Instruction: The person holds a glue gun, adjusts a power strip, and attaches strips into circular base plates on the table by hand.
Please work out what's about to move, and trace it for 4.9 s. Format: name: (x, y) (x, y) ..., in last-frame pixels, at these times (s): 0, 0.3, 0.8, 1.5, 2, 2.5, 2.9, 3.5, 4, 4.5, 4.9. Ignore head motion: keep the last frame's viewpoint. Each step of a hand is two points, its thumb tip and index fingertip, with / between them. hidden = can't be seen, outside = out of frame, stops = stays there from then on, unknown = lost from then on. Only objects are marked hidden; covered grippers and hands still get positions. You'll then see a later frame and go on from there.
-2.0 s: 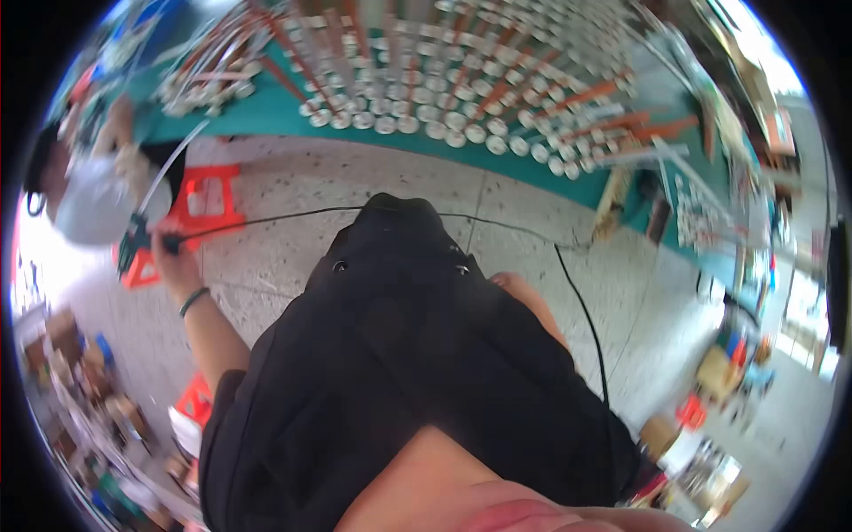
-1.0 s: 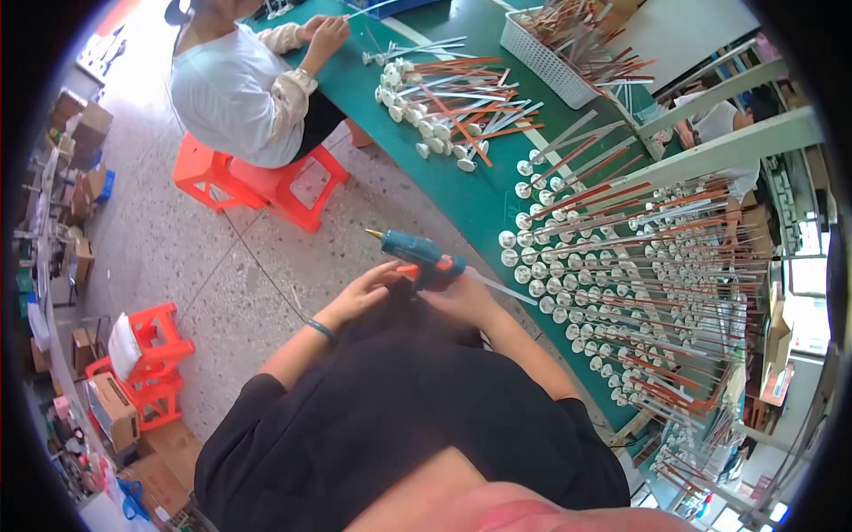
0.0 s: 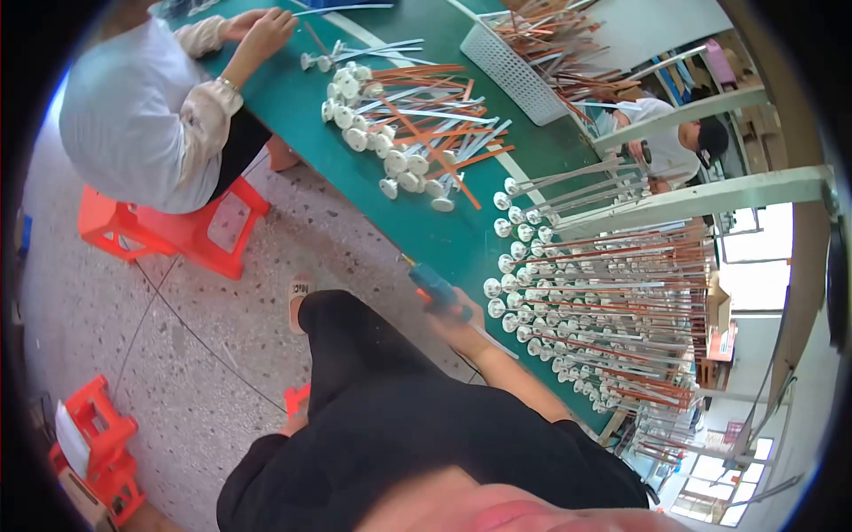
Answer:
teal hot glue gun: (434, 286) (442, 272) (458, 281) (462, 284) (467, 282) (467, 288) (478, 291) (480, 291) stops
LED strip with round white base: (455, 182) (455, 182) (455, 182) (455, 182) (455, 182) (455, 182) (455, 182) (440, 126) (427, 146) (427, 146) (424, 120)
left hand: (314, 405)/(307, 405) (304, 316)/(299, 318) (292, 266)/(291, 268) (331, 277)/(332, 274) outside (446, 462)/(443, 455) (452, 211)/(458, 204) (437, 171)/(433, 159) (445, 118)/(453, 106) (453, 125)/(457, 119) (433, 162)/(430, 158)
right hand: (430, 315)/(433, 295) (436, 304)/(440, 284) (441, 304)/(451, 285) (444, 307)/(456, 283) (447, 305)/(458, 282) (446, 309)/(456, 289) (454, 310)/(464, 291) (456, 307)/(466, 292) stops

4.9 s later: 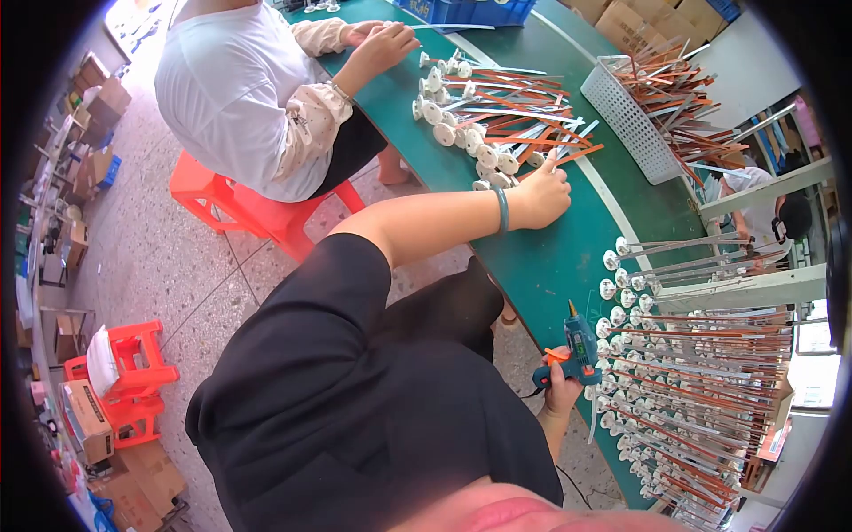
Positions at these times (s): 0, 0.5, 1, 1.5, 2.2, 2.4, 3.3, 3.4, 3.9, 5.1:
LED strip with round white base: hidden hidden hidden hidden hidden hidden (396, 14) (396, 14) (396, 14) (427, 12)
LED strip with round white base: (550, 160) (550, 188) stops
left hand: (550, 206)/(548, 201) (551, 239)/(561, 236) (554, 267)/(560, 262) (559, 257)/(555, 251) (558, 257)/(554, 252) (559, 257)/(554, 252) (558, 257)/(554, 252) (558, 256)/(554, 252) (477, 111)/(477, 105) outside

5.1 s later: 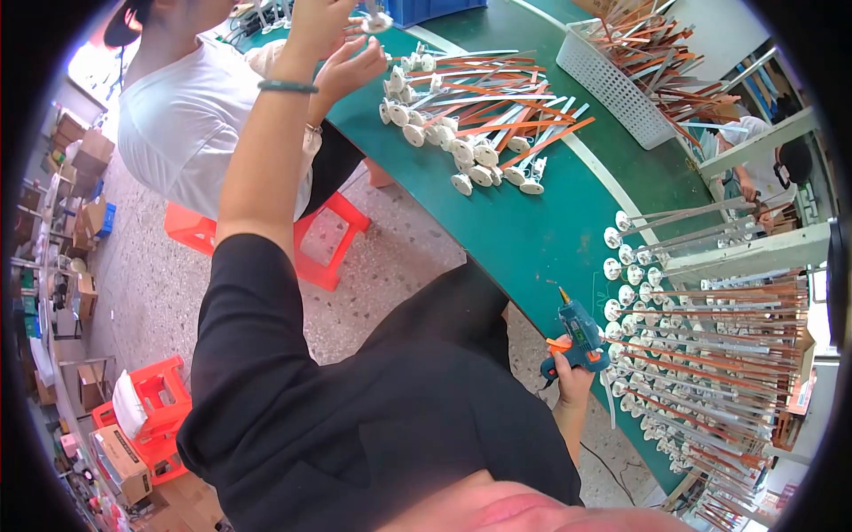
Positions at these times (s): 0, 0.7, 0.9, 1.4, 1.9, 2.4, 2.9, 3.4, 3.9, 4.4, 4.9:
teal hot glue gun: (580, 335) (612, 353) (608, 361) (594, 300) (569, 278) (583, 293) (574, 292) stops
LED strip with round white base: (371, 13) (546, 291) (550, 296) (498, 196) (330, 136) (294, 96) (332, 103) hidden hidden hidden hidden
left hand: outside (553, 280)/(565, 275) (554, 288)/(566, 283) (518, 265)/(526, 255) (426, 167)/(422, 155) (344, 107)/(337, 102) (333, 102)/(324, 93) (332, 84)/(317, 74) (463, 196)/(465, 212) outside outside
right hand: (551, 355)/(562, 337) (548, 355)/(571, 335) (538, 360)/(567, 337) (547, 302)/(565, 281) (528, 290)/(539, 267) (550, 302)/(561, 282) (541, 304)/(551, 284) stops

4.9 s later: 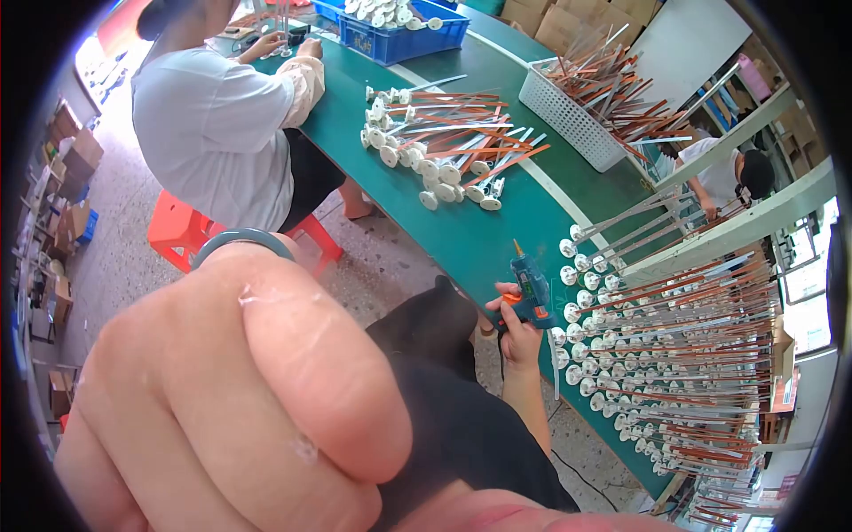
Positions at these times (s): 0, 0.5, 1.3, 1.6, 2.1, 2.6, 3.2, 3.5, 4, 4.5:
left hand: outside/(222, 520) outside/(203, 496) (475, 253)/(463, 250) (475, 253)/(465, 253) (469, 255)/(460, 256) (469, 258)/(460, 258) (468, 263)/(460, 260) (466, 264)/(458, 262) (469, 262)/(464, 262) (476, 257)/(461, 261)

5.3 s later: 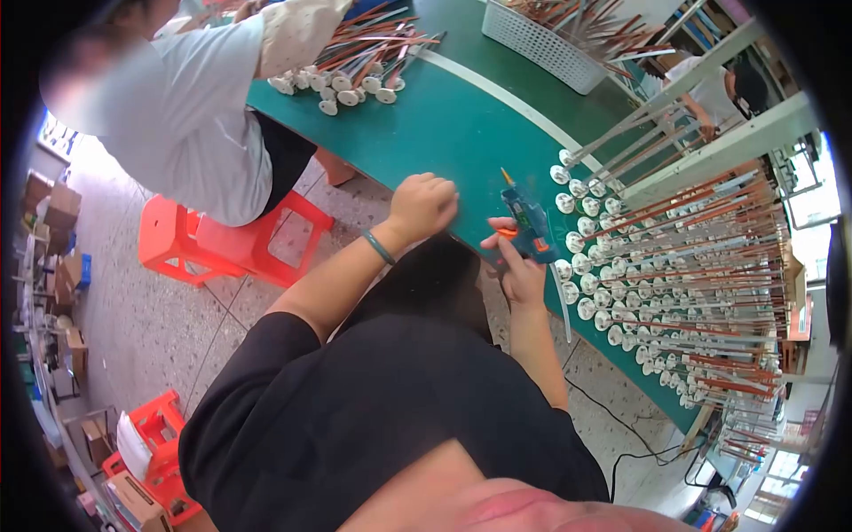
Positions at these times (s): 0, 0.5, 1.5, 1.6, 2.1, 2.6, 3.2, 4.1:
teal hot glue gun: (527, 223) (528, 223) (535, 240) (544, 246) (574, 231) (554, 209) (532, 310) (548, 320)
LED strip with round white base: hidden hidden hidden hidden hidden (622, 158) (622, 158) (616, 182)
left hand: (455, 197)/(441, 203) (455, 196)/(441, 202) (417, 131)/(416, 127) (404, 121)/(405, 112) (446, 142)/(458, 131) (455, 160)/(458, 149) (571, 182)/(580, 154) (583, 217)/(582, 213)
right hand: (502, 239)/(503, 220) (500, 239)/(502, 221) (512, 254)/(513, 236) (521, 260)/(520, 240) (557, 250)/(546, 215) (533, 223)/(543, 193) (514, 312)/(530, 299) (529, 321)/(545, 309)

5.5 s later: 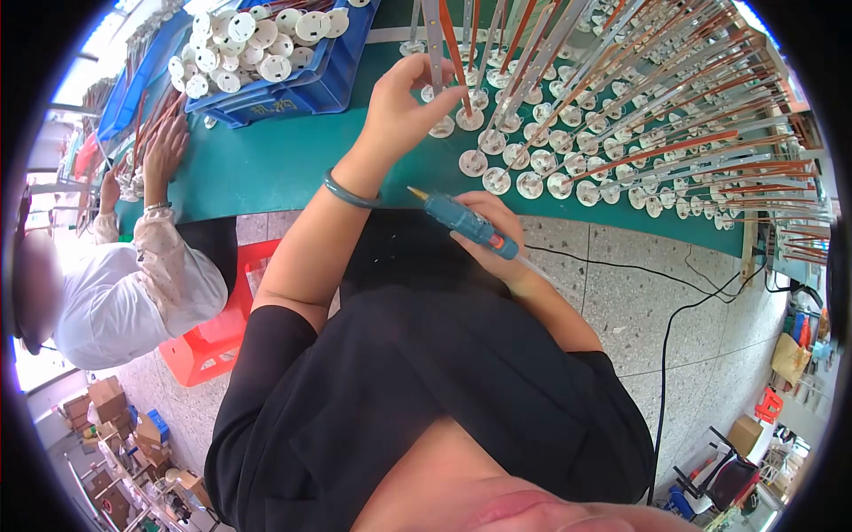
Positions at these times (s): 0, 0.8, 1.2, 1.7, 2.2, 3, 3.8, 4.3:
LED strip with round white base: (429, 47) (438, 40) (433, 39) (385, 72) (377, 46) hidden hidden hidden
LED strip with round white base: (415, 21) (415, 21) (415, 21) (415, 21) (415, 21) (415, 21) outside outside
left hand: (462, 94)/(449, 74) (480, 75)/(473, 65) (478, 80)/(475, 55) (380, 35)/(387, 39) (388, 69)/(382, 71) (427, 74)/(430, 60) (436, 31)/(434, 25) (441, 31)/(438, 28)

